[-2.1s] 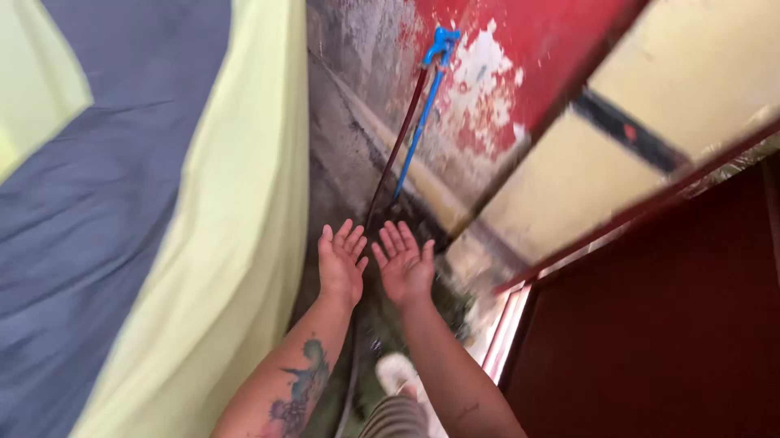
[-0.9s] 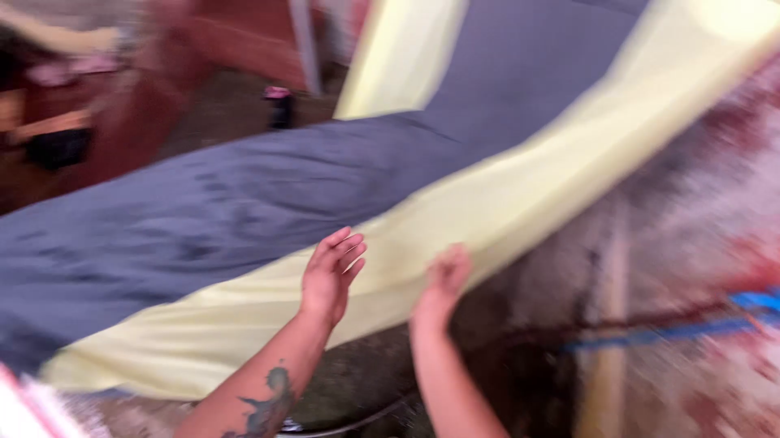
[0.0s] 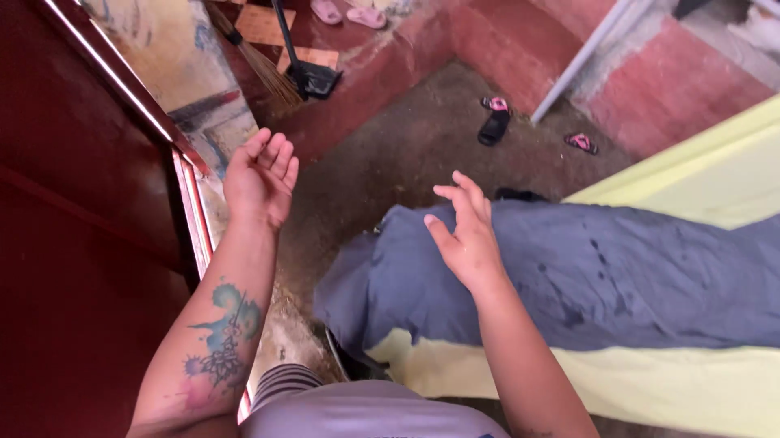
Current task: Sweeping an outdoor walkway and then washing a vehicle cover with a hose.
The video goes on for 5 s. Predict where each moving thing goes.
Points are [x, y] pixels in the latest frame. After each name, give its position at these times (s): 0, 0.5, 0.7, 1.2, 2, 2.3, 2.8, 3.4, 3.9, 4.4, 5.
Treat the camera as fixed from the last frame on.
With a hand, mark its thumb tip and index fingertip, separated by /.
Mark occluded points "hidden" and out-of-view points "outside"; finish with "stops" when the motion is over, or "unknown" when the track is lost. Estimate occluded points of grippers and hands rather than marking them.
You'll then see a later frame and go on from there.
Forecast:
stick broom with black band: [253, 58] [253, 58] [253, 58] [253, 58] [281, 68] [315, 84] [363, 56] [367, 35] [422, 34] [470, 60] [485, 63]
black long-handled dustpan: [313, 79] [313, 79] [313, 79] [313, 79] [313, 79] [316, 51] [302, 50] [290, 34] [338, 1] stops
black slide sandal: [494, 127] [494, 127] [494, 127] [494, 127] [494, 127] [494, 127] [494, 127] [494, 127] [494, 127] [494, 127] [516, 100]
left hand: [254, 138]/[264, 129] [314, 131]/[317, 128] [289, 178]/[288, 176] [271, 60]/[257, 55] [264, 11]/[259, 9] outside outside [270, 9]/outside [425, 8]/outside [487, 35]/[491, 29] [510, 55]/[512, 53]
right hand: [430, 217]/[439, 187] [319, 143]/[323, 129] [297, 146]/[303, 134] [324, 108]/[324, 109] [273, 45]/[274, 65] [304, 52]/[304, 61] [361, 25]/[359, 36] [367, 0]/[371, 12] outside/[427, 10] [491, 127]/[493, 125] [484, 118]/[490, 115]

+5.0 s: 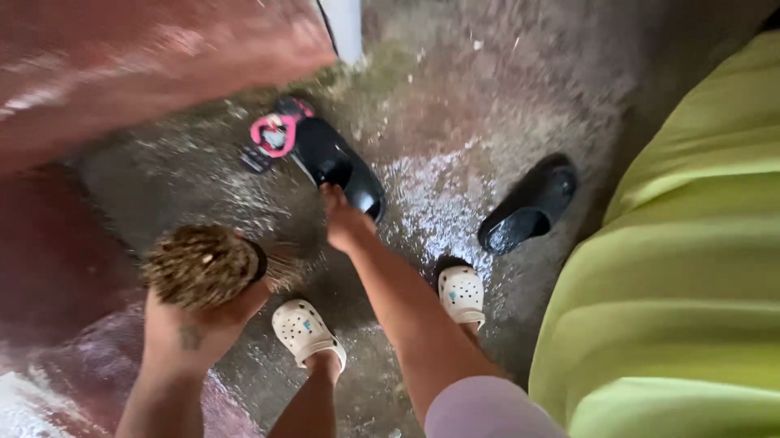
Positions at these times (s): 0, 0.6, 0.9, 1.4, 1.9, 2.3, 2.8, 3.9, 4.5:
stick broom with black band: [225, 264] [449, 179] [477, 148] [492, 113] [433, 146] [369, 127] [385, 168] outside outside
black slide sandal: [340, 169] [517, 135] [517, 135] [525, 131] [482, 175] outside outside hidden hidden
black slide sandal: [528, 207] [528, 207] [521, 205] [504, 194] [496, 178] [421, 15] outside hidden hidden
left hand: [265, 281]/[242, 245] [455, 199]/[427, 166] [485, 166]/[460, 134] [497, 140]/[470, 103] [445, 172]/[405, 137] [399, 155]/[341, 125] [406, 194]/[364, 162] outside outside
right hand: [337, 222]/[323, 187] [504, 197]/[507, 199] [518, 195]/[514, 204] [463, 159]/[456, 171] [499, 183]/[498, 181] [411, 45]/[417, 24] [417, 164]/[404, 162] outside outside

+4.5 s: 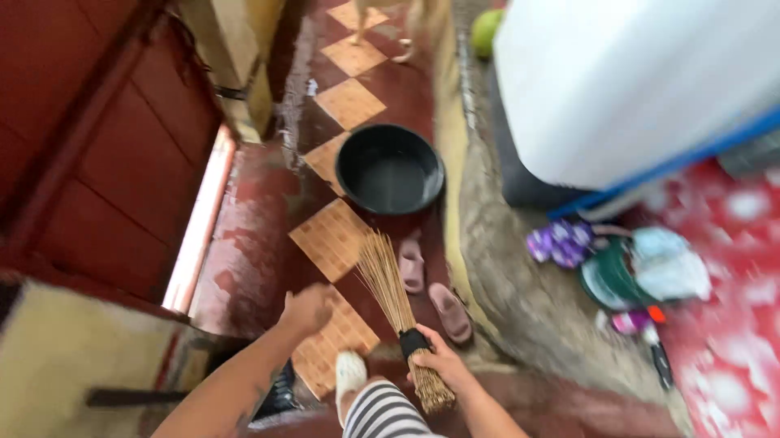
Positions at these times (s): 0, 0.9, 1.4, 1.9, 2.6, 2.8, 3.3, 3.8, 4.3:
stick broom with black band: [403, 322] [384, 107] outside outside outside outside outside outside outside
left hand: [328, 309]/[328, 302] [291, 53]/[291, 57] outside outside outside outside outside outside outside
right hand: [416, 357]/[417, 325] [396, 117]/[393, 126] outside outside outside outside outside outside outside

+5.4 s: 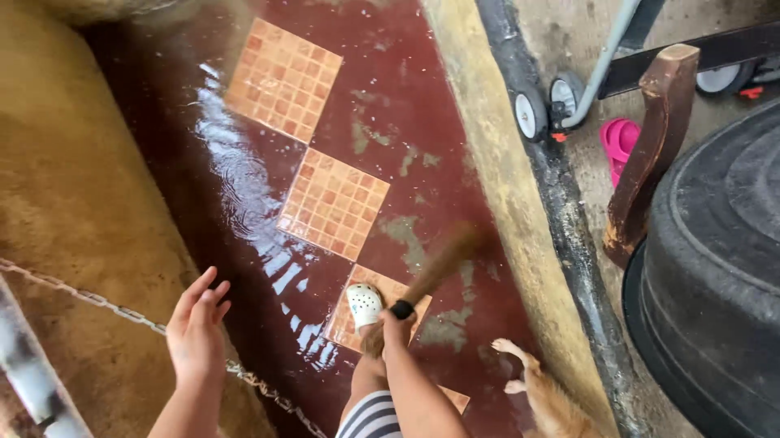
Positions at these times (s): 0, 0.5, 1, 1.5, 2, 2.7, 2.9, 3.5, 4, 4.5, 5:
stick broom with black band: [418, 292] [430, 297] [336, 246] [286, 219] [278, 203] [366, 74] [325, 70] [322, 55] [308, 180] [304, 204] [296, 124]
left hand: [207, 297]/[211, 276] [250, 211]/[265, 194] [255, 178]/[277, 175] [198, 175]/[224, 170] [154, 191]/[181, 181] [180, 107]/[197, 102] [205, 90]/[211, 84] [246, 190]/[242, 185] [294, 258]/[296, 252] [262, 246]/[264, 230] [280, 218]/[283, 208]
right hand: [375, 316]/[388, 308] [403, 313]/[403, 318] [327, 264]/[325, 270] [274, 261]/[300, 244] [282, 237]/[294, 213] [356, 115]/[366, 101] [296, 117]/[308, 102] [341, 110]/[348, 89] [357, 203]/[346, 187] [353, 192]/[346, 186] [341, 141]/[332, 122]

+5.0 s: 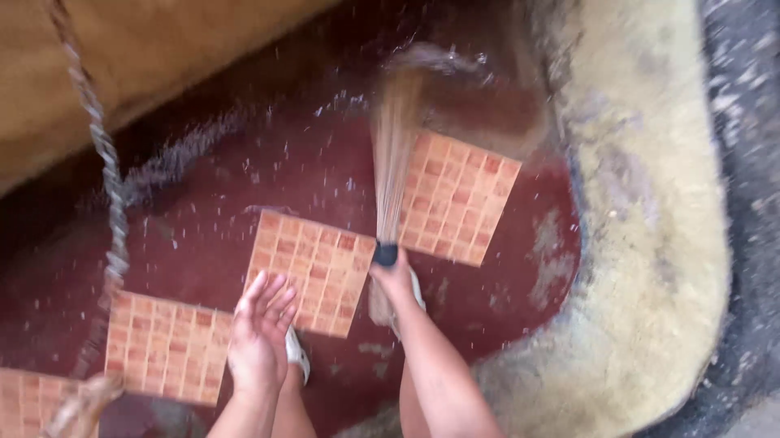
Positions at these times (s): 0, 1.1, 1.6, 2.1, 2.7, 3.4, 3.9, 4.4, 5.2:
stick broom with black band: [390, 201] [455, 259] [232, 327] [239, 345] [409, 229] [382, 178] [335, 246] [162, 295] outside
left hand: [243, 301]/[264, 276] [59, 339]/[97, 273] [44, 386]/[102, 321] [155, 315]/[181, 278] [176, 319]/[204, 285] [199, 390]/[223, 350] outside outside outside
right hand: [376, 266]/[397, 246] [418, 325]/[441, 302] [252, 408]/[263, 367] [214, 415]/[248, 372] [374, 276]/[405, 264] [370, 234]/[377, 228] [390, 284]/[375, 257] unknown

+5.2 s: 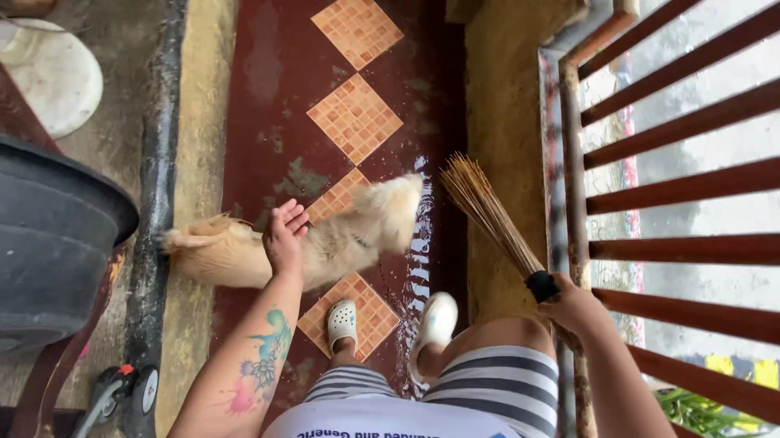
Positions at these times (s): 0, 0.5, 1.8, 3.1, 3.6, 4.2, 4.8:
stick broom with black band: [512, 246] [470, 215] [435, 169] [432, 39] [409, 1] [302, 168] [330, 246]
left hand: [272, 212]/[292, 201] [317, 215]/[325, 204] [280, 280]/[280, 264] outside outside [355, 58]/[365, 71] [370, 69]/[363, 90]
right hand: [538, 310]/[553, 275] [500, 256]/[503, 226] [468, 178]/[462, 159] [443, 61]/[453, 57] [401, 19]/[411, 33] [282, 140]/[270, 157] [324, 210]/[318, 215]

